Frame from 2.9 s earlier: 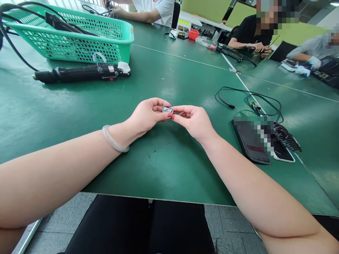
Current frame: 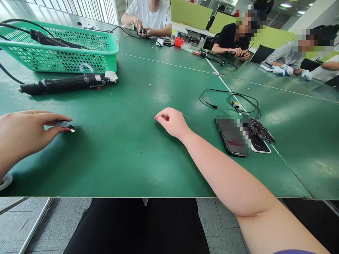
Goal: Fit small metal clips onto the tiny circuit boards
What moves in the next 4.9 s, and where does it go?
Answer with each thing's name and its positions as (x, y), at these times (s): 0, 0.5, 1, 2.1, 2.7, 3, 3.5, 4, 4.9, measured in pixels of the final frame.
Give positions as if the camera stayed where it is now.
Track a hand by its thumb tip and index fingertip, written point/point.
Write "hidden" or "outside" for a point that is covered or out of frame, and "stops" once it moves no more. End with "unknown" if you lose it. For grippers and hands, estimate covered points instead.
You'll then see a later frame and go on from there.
tiny circuit board: hidden hidden (72, 116) (162, 111) (155, 106) (155, 107) (156, 106) (160, 109) (162, 110)
right hand: (156, 117)/(156, 121) (156, 117)/(156, 121) (157, 117)/(156, 121) (161, 112)/(162, 114) (156, 123)/(153, 120) (159, 121)/(156, 123) (169, 110)/(161, 110) (162, 108)/(164, 110) (160, 107)/(168, 113)

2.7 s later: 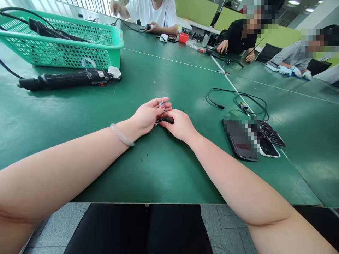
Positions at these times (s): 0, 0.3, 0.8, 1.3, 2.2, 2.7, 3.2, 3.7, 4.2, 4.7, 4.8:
tiny circuit board: (162, 105) (162, 106) (162, 105) (167, 109) (169, 109) (167, 109) (167, 109) (168, 108) (156, 100) (162, 104) (165, 106)
left hand: (164, 107)/(169, 101) (163, 107)/(167, 100) (163, 106)/(168, 99) (169, 115)/(174, 104) (174, 115)/(176, 104) (172, 113)/(175, 106) (171, 113)/(173, 107) (172, 113)/(173, 107) (159, 103)/(160, 97) (163, 103)/(162, 100) (166, 104)/(164, 101)
right hand: (161, 123)/(158, 120) (164, 121)/(162, 123) (176, 110)/(168, 109) (169, 108)/(171, 109) (168, 106)/(175, 113) (167, 108)/(172, 112) (168, 110)/(170, 111) (170, 110)/(171, 112) (163, 117)/(165, 116) (167, 113)/(166, 114) (168, 111)/(166, 111)

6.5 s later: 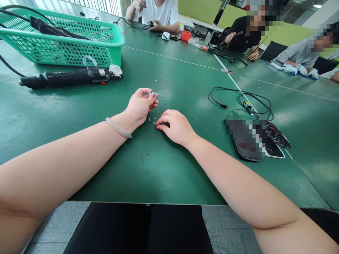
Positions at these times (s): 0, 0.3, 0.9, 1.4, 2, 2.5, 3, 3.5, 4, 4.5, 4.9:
tiny circuit board: (154, 94) (159, 98) (168, 105) (172, 112) (152, 91) (151, 90) (150, 92) (160, 101) (163, 105) (164, 106) (165, 108)
small silver metal clip: (156, 127) (159, 129) (171, 109) hidden hidden hidden hidden hidden hidden hidden hidden
small copper clip: (150, 119) (150, 119) (150, 119) (150, 119) (150, 119) (155, 115) (160, 110) (167, 102) hidden hidden hidden
left hand: (154, 95)/(152, 92) (159, 99)/(158, 96) (168, 109)/(169, 103) (175, 114)/(173, 109) (153, 93)/(152, 89) (154, 92)/(151, 88) (160, 94)/(150, 91) (164, 105)/(159, 100) (164, 109)/(163, 103) (168, 107)/(165, 104) (170, 110)/(166, 106)
right hand: (157, 126)/(155, 127) (160, 125)/(157, 127) (176, 106)/(173, 110) (178, 104)/(171, 111) (161, 118)/(157, 117) (149, 120)/(148, 123) (163, 112)/(156, 113) (170, 107)/(166, 101) (172, 106)/(164, 100) (173, 105)/(168, 89) (172, 106)/(166, 97)

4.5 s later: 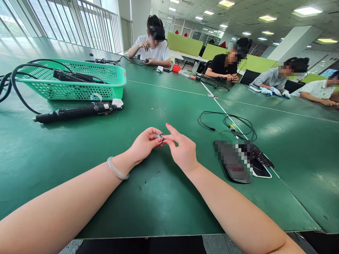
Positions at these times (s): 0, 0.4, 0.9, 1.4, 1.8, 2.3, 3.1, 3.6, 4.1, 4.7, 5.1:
tiny circuit board: (160, 138) (162, 139) (153, 129) (148, 128) (151, 131) (152, 131) (153, 131) (154, 131) (153, 131) (155, 132) (158, 135)
rectangular silver metal clip: (150, 148) (150, 148) (150, 148) (155, 148) (158, 148) (158, 148) (158, 149) (160, 149) (160, 149) (161, 148) (167, 141)
left hand: (164, 138)/(161, 135) (166, 141)/(162, 137) (153, 132)/(152, 129) (150, 131)/(147, 125) (153, 132)/(152, 127) (154, 132)/(153, 128) (155, 133)/(154, 129) (155, 131)/(153, 128) (155, 132)/(153, 129) (156, 132)/(153, 129) (161, 137)/(161, 131)
right hand: (168, 137)/(163, 125) (168, 138)/(163, 131) (167, 139)/(161, 128) (156, 148)/(150, 151) (162, 148)/(160, 149) (158, 147)/(163, 154) (160, 148)/(161, 150) (164, 148)/(163, 151) (164, 147)/(163, 150) (166, 146)/(165, 150) (173, 140)/(170, 144)

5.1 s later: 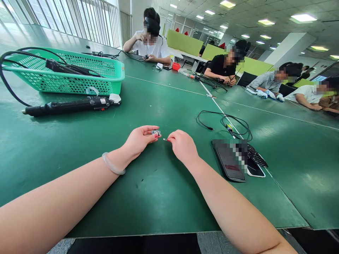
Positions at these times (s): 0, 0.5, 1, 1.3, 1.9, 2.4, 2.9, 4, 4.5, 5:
tiny circuit board: (156, 133) (161, 139) (160, 140) (160, 140) (160, 138) stops
left hand: (159, 135)/(159, 128) (164, 145)/(163, 137) (164, 147)/(163, 138) (164, 145)/(163, 139) (162, 142)/(162, 136) stops
right hand: (171, 138)/(168, 142) (169, 136)/(164, 140) (167, 137)/(163, 142) (167, 137)/(163, 142) (163, 141)/(162, 137) (161, 140)/(161, 138) (160, 141)/(162, 138) (161, 141)/(161, 138) (163, 138)/(160, 141) (164, 139)/(163, 144)

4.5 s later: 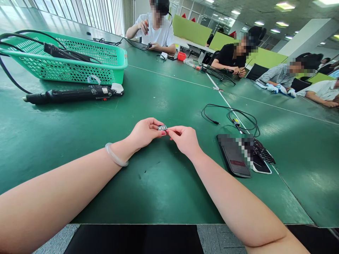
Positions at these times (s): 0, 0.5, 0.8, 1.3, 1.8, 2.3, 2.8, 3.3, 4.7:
tiny circuit board: (163, 128) (163, 129) (163, 130) (163, 129) (163, 129) (164, 129) (161, 125) (161, 125) (84, 142)
left hand: (167, 134)/(164, 127) (166, 135)/(164, 128) (166, 136)/(164, 129) (168, 135)/(165, 129) (167, 133)/(164, 128) (166, 134)/(165, 128) (164, 132)/(165, 121) (164, 132)/(164, 120) (84, 137)/(89, 142)
right hand: (167, 130)/(164, 133) (168, 131)/(167, 136) (167, 132)/(168, 138) (167, 131)/(169, 133) (172, 128)/(168, 131) (169, 132)/(165, 130) (165, 130)/(163, 127) (165, 128)/(163, 126) (167, 126)/(165, 130)

